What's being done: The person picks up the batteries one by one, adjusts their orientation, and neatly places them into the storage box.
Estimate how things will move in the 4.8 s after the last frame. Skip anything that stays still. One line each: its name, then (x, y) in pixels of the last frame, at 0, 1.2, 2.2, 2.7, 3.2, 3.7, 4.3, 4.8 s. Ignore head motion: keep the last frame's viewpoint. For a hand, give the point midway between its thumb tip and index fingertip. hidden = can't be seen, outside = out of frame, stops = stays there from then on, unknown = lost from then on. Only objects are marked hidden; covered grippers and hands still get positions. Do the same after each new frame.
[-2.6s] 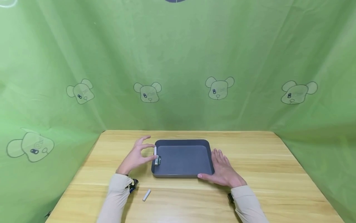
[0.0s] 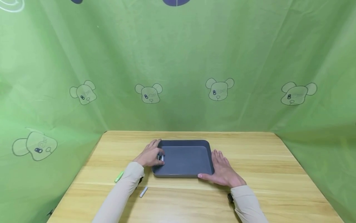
light green battery: (119, 177) (119, 177) (119, 177) (123, 176) (124, 172) (125, 169) (126, 168) (133, 159)
left hand: (174, 159) (158, 155) (129, 170) (130, 175) (133, 174) (136, 170) (137, 170) (144, 160)

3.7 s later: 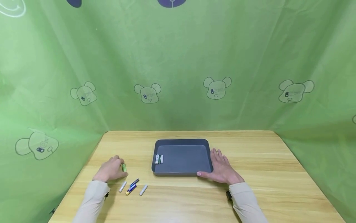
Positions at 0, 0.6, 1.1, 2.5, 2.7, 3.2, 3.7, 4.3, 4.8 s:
light green battery: (125, 168) (126, 167) (133, 158) (151, 149) (154, 149) (159, 152) (163, 154) (163, 157) (164, 158)
left hand: (136, 169) (137, 169) (143, 159) (161, 150) (163, 150) (169, 152) (172, 155) (173, 158) (173, 158)

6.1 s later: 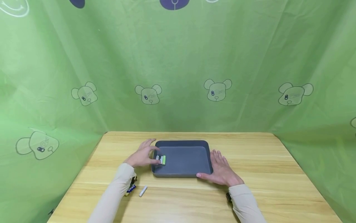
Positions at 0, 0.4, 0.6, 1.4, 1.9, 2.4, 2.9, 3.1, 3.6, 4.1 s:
small grey-white battery: hidden (122, 188) (122, 188) (122, 188) (122, 188) (122, 188) (120, 192) (120, 192) (125, 177) (127, 175)
left hand: (169, 156) (158, 156) (152, 158) (137, 171) (131, 180) (133, 184) (134, 186) (135, 186) (139, 178) (140, 176)

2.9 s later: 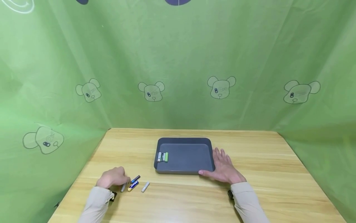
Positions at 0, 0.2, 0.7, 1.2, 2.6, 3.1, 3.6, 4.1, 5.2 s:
small grey-white battery: (123, 187) (124, 187) (128, 173) (130, 172) (139, 159) (145, 154) (150, 151) (155, 149) (165, 149)
left hand: (136, 182) (138, 182) (142, 174) (143, 173) (150, 160) (155, 155) (161, 151) (165, 149) (174, 150)

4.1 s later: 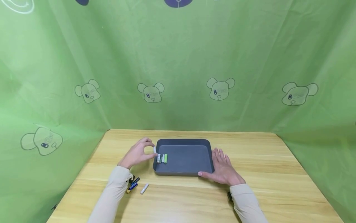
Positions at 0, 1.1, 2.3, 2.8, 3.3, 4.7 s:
small grey-white battery: (155, 150) (164, 151) (168, 157) stops
left hand: (165, 150) (174, 151) (177, 158) (178, 158) (170, 150) (143, 176)

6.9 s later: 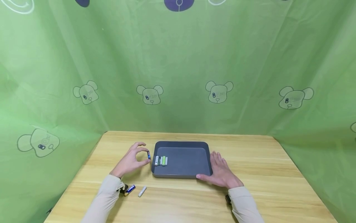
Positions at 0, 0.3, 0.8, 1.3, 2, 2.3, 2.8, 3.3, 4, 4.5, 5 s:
black and blue battery: (149, 155) (152, 153) (160, 152) (166, 155) (168, 159) stops
left hand: (159, 156) (162, 153) (169, 152) (175, 155) (177, 159) (177, 159) (177, 160) (176, 158) (155, 157) (148, 170) (140, 187)

